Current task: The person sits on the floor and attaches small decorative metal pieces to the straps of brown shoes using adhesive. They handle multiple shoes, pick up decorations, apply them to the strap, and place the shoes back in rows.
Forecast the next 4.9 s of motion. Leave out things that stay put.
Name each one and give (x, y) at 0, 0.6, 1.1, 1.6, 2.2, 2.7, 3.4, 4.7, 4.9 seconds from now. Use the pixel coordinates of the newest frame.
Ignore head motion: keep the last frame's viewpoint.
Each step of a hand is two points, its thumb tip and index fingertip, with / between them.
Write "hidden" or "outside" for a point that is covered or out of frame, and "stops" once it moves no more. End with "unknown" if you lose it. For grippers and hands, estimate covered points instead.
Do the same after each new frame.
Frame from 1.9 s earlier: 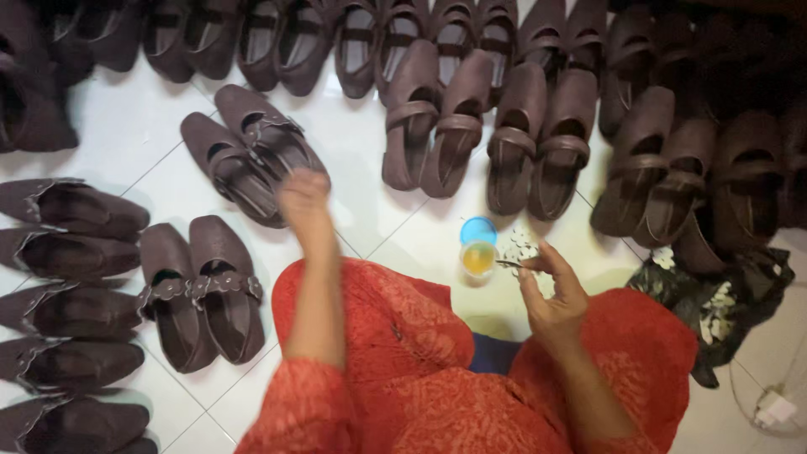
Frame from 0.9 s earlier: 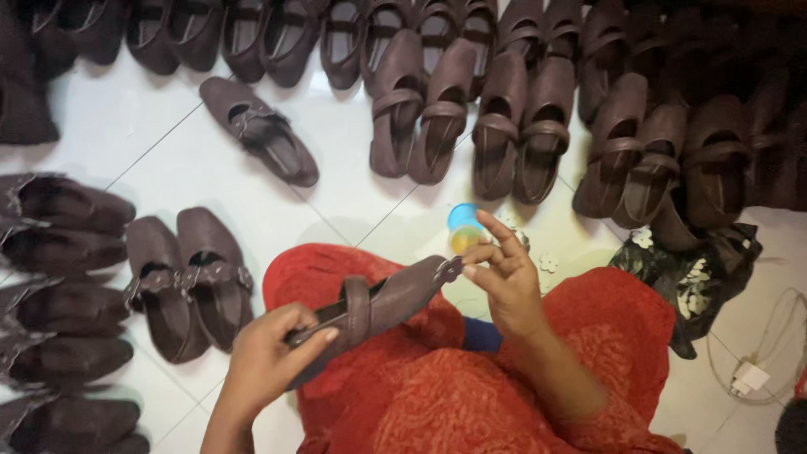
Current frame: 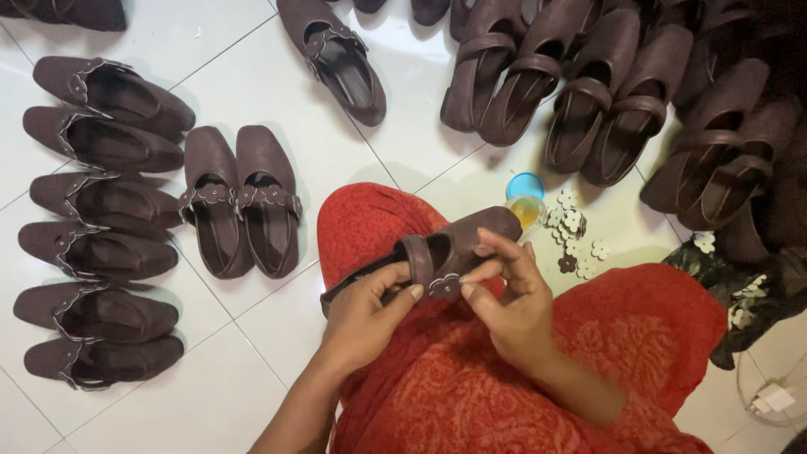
brown strap shoe: (422, 259) (419, 254) (417, 253) (417, 252) (415, 252) (415, 250) (417, 249) (359, 239) (364, 238)
small flower decoration: (445, 286) (431, 295) (423, 291) (420, 282) (419, 281) (416, 275) (410, 272) (378, 201) (366, 203)
left hand: (419, 288)/(422, 274) (386, 268)/(410, 265) (395, 270)/(413, 273) (428, 291)/(417, 269) (426, 290)/(413, 268) (422, 281)/(414, 268) (415, 293)/(407, 259) (428, 270)/(396, 225) (415, 265)/(384, 218)
right hand: (466, 288)/(479, 234) (455, 301)/(464, 251) (447, 291)/(456, 238) (442, 286)/(454, 236) (437, 285)/(450, 234) (435, 283)/(451, 230) (548, 258)/(576, 218) (571, 233)/(626, 191) (574, 228)/(624, 189)

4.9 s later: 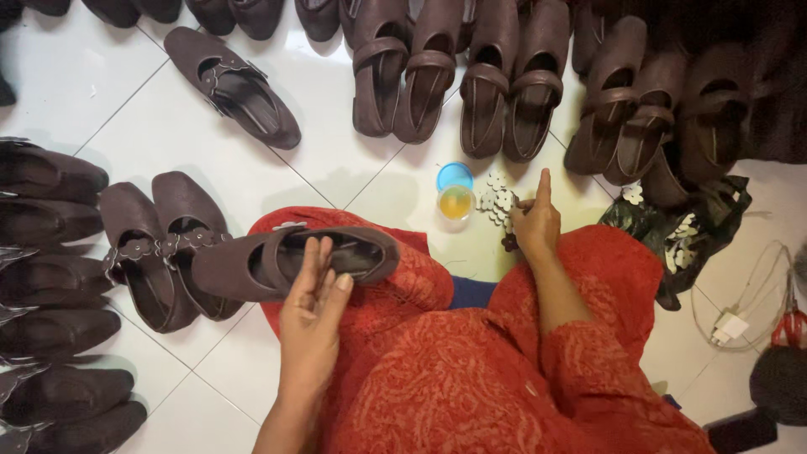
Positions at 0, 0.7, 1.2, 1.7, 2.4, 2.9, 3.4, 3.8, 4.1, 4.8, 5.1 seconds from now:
small flower decoration: hidden (466, 245) (455, 246) (455, 243) (439, 247) (442, 248) (434, 246) (430, 240) (430, 235) (427, 232) (433, 234)
left hand: (346, 279)/(312, 238) (464, 247)/(459, 237) (453, 258)/(447, 229) (452, 253)/(450, 236) (441, 241)/(440, 231) (439, 255)/(438, 227) (437, 245)/(430, 225) (432, 236)/(420, 216) (428, 231)/(420, 212) (424, 226)/(417, 208) (429, 230)/(424, 211)
right hand: (515, 206)/(551, 159) (476, 247)/(492, 205) (460, 253)/(479, 206) (462, 249)/(481, 209) (505, 213)/(537, 172) (485, 217)/(493, 183) (444, 226)/(451, 199) (445, 226)/(455, 201) (445, 227)/(456, 203) (450, 246)/(459, 231) (514, 231)/(490, 241)

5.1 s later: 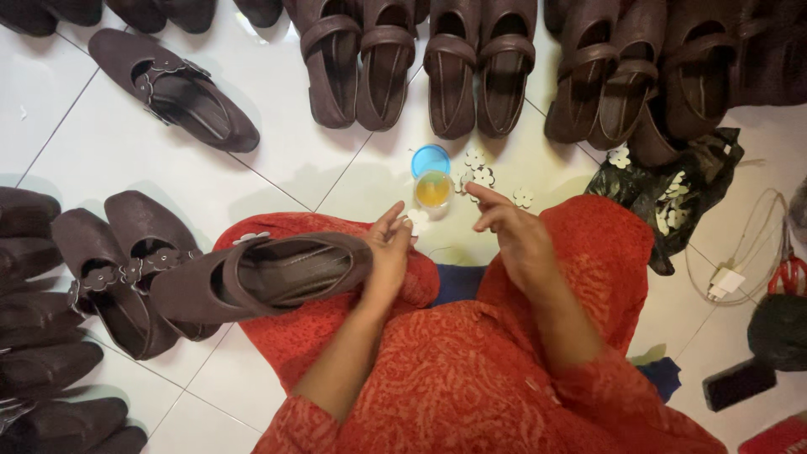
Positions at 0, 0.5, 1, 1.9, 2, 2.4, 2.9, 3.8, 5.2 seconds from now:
brown strap shoe: (262, 276) (262, 276) (262, 276) (262, 276) (262, 276) (262, 276) (272, 275) (289, 272) (307, 275)
small flower decoration: (252, 237) (252, 237) (252, 237) (252, 237) (252, 237) (252, 237) (260, 236) (262, 244) (279, 248)
small flower decoration: (415, 222) (453, 249) (448, 250) (452, 259) (456, 263) (441, 270) (355, 281) (331, 278) (340, 296)
left hand: (410, 219)/(403, 199) (439, 243)/(436, 212) (430, 245)/(427, 213) (435, 252)/(436, 225) (437, 255)/(439, 230) (427, 261)/(438, 240) (286, 314)/(254, 299) (348, 315)/(316, 289) (346, 303)/(328, 307)
right hand: (495, 215)/(471, 227) (475, 258)/(462, 239) (479, 271)/(462, 251) (481, 266)/(498, 231) (478, 269)/(501, 235) (460, 277)/(493, 245) (379, 277)/(371, 205) (350, 273)/(335, 220) (366, 295)/(348, 241)

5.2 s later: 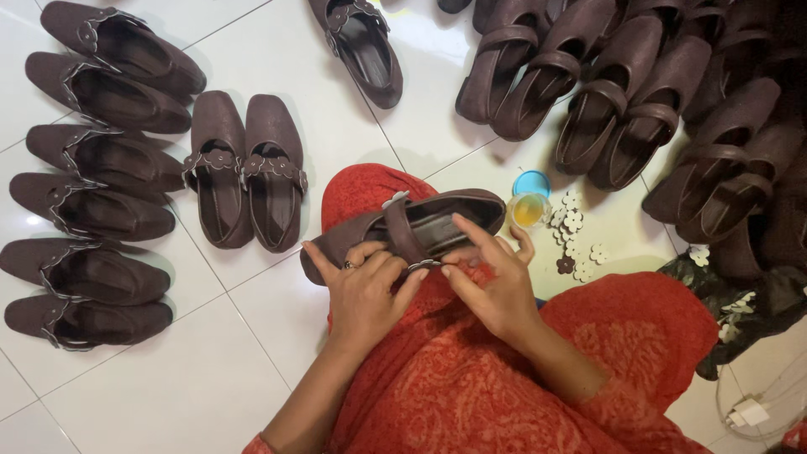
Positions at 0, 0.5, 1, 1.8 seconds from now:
small flower decoration: (422, 265) (420, 270) (419, 271) (424, 283)
right hand: (447, 274)/(456, 219) (430, 281)/(431, 220) (440, 279)/(438, 220) (422, 230)/(403, 199)

